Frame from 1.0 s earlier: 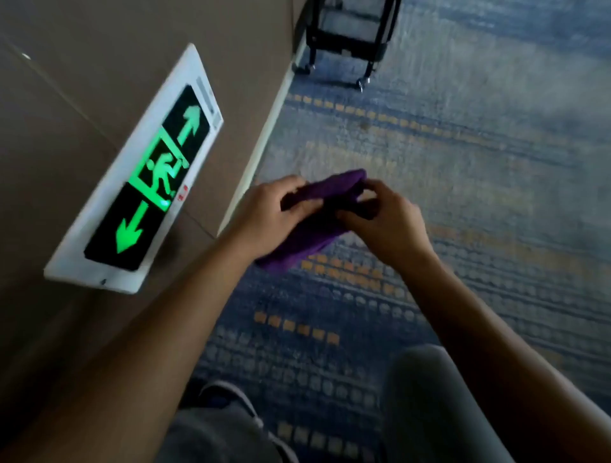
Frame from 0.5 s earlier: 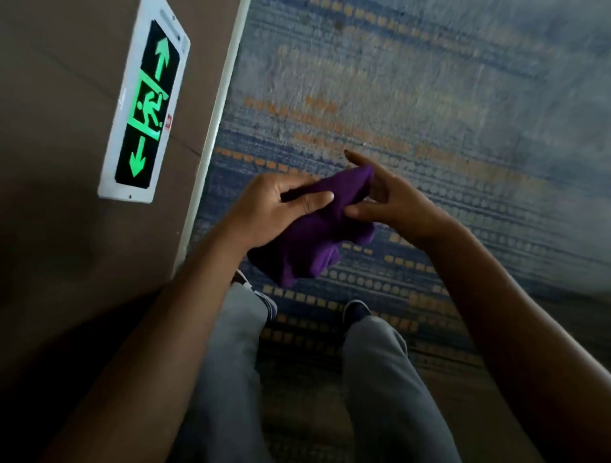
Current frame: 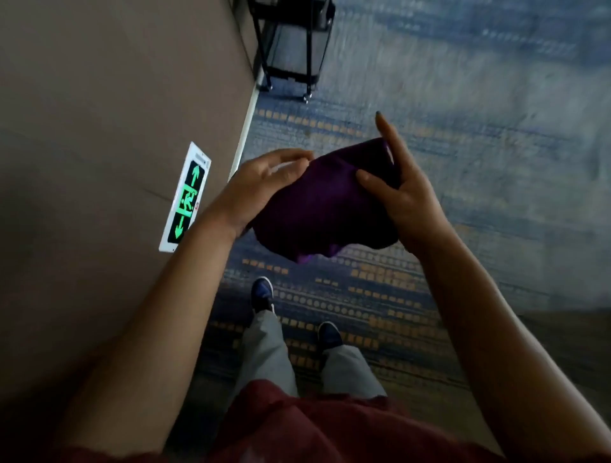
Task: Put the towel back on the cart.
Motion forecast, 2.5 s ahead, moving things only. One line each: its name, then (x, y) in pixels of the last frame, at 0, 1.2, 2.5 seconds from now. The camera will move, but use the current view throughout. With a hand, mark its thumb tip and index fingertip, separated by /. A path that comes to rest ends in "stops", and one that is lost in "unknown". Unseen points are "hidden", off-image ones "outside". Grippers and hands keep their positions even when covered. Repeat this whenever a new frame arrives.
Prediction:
purple towel: (327, 203) outside outside
left hand: (308, 159)/(315, 153) outside outside
right hand: (356, 175)/(375, 121) outside outside

